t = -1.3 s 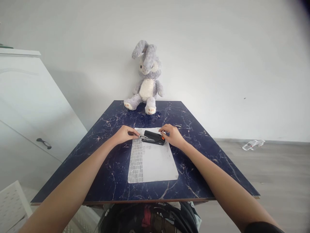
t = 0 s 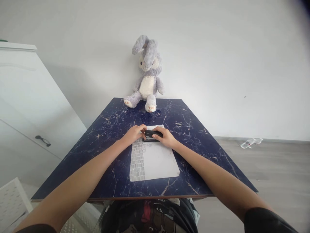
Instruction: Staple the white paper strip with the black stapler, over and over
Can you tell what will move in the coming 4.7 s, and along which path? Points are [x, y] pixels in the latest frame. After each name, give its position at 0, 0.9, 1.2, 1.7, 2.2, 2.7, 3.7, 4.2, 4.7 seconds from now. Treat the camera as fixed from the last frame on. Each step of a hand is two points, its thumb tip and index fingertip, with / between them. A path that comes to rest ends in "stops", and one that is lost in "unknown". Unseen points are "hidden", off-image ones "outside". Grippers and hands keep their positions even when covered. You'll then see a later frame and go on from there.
black stapler: [152, 135] [170, 125] [166, 129] [165, 131] [165, 131] [164, 131] [163, 132] [162, 133] [159, 133]
white paper with pencil markings: [153, 155] [147, 160] [147, 174] stops
left hand: [145, 136]/[146, 132] [144, 142]/[149, 132] [150, 140]/[153, 133] [148, 141]/[155, 138] [147, 138]/[154, 136] stops
right hand: [152, 136]/[152, 134] [170, 128]/[169, 123] [165, 131]/[163, 125] [164, 133]/[161, 128] [164, 134]/[161, 128] [161, 131]/[159, 128] [160, 133]/[156, 129] [160, 133]/[155, 130] [159, 135]/[155, 131]

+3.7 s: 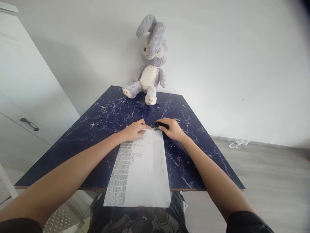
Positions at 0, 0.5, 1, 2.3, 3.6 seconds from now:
black stapler: [162, 126] [161, 127] [157, 127] [154, 128] [153, 133]
white paper with pencil markings: [140, 166] [139, 167] [139, 167] [137, 169] [148, 162]
left hand: [145, 131]/[153, 129] [145, 131]/[153, 129] [145, 131]/[152, 129] [144, 132]/[149, 129] [134, 117]/[137, 119]
right hand: [159, 126]/[155, 122] [159, 127]/[154, 123] [157, 128]/[154, 124] [156, 131]/[152, 127] [156, 138]/[156, 135]

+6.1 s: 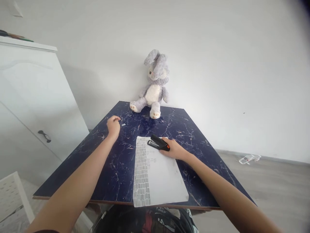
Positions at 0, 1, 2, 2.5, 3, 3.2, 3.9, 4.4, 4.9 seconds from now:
black stapler: [159, 143] [159, 143] [160, 136] [159, 144] stops
small strip of silver staples: [124, 124] [124, 124] [124, 124] [124, 124] [124, 124] [124, 124] [127, 126] [142, 127] [146, 129]
right hand: [161, 151]/[161, 146] [169, 147]/[161, 139] [167, 141]/[162, 136] [160, 145]/[161, 135] [163, 144]/[159, 140] [164, 144]/[160, 141] [189, 132]/[188, 132] [187, 132]/[186, 130] [188, 135]/[186, 129]

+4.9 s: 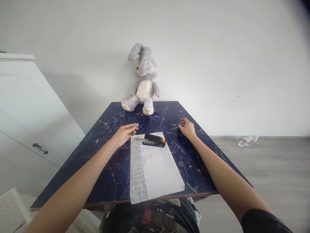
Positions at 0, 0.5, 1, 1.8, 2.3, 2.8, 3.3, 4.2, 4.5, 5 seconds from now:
black stapler: [154, 140] [154, 140] [154, 140] [154, 140] [154, 140] [154, 140] [152, 140] [163, 131] [163, 132] [160, 133]
white paper with pencil markings: [153, 166] [153, 166] [153, 166] [153, 166] [153, 166] [153, 166] [153, 166] [147, 173] stops
small strip of silver staples: [137, 127] [141, 133] hidden hidden hidden hidden hidden hidden hidden hidden
left hand: [137, 128]/[138, 124] [141, 134]/[142, 132] [141, 140]/[143, 138] [141, 139]/[142, 137] [140, 140]/[142, 139] [136, 140]/[138, 140] [145, 137]/[148, 135] [148, 146]/[154, 141] [148, 147]/[155, 141] [150, 142]/[156, 139]
right hand: [181, 126]/[179, 121] [181, 127]/[179, 122] [181, 127]/[178, 125] [181, 127]/[178, 125] [181, 127]/[178, 125] [177, 125]/[175, 123] [150, 143]/[148, 137] [162, 133]/[159, 127] [159, 133]/[157, 130] [159, 129]/[160, 133]

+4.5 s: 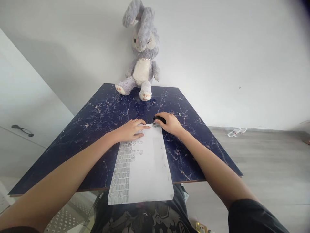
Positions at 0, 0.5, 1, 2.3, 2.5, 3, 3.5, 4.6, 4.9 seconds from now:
black stapler: [160, 120] [157, 120] [156, 121] hidden hidden [154, 122] [157, 118] [145, 131] [150, 131]
left hand: [143, 135]/[151, 128] [145, 130]/[152, 126] [145, 128]/[152, 126] [145, 128]/[149, 126] [145, 128]/[149, 126] [145, 129]/[149, 126] [144, 129]/[149, 126] [138, 121]/[141, 120] [137, 120]/[139, 120]
right hand: [156, 121]/[154, 117] [156, 116]/[156, 121] [156, 117]/[156, 121] [151, 120]/[154, 122] [152, 119]/[155, 121] [153, 119]/[155, 122] [153, 119]/[157, 118] [145, 132]/[148, 130] [150, 134]/[153, 133]

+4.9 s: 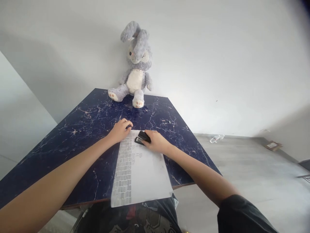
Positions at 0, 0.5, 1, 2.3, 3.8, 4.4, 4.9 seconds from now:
black stapler: [143, 138] [173, 136] [167, 135] [131, 134] [153, 124] [151, 127] [147, 127]
white paper with pencil markings: [139, 167] [167, 155] [161, 154] [126, 159] [131, 166] [130, 168] [132, 167]
left hand: [130, 127]/[132, 127] [129, 126]/[132, 127] [116, 116]/[122, 117] [107, 119]/[115, 120] [135, 136]/[141, 132] [136, 138]/[144, 135] [139, 139]/[145, 136]
right hand: [143, 141]/[146, 140] [176, 123]/[172, 125] [159, 128]/[156, 121] [133, 140]/[134, 135] [153, 127]/[152, 122] [150, 130]/[147, 125] [148, 121]/[148, 128]

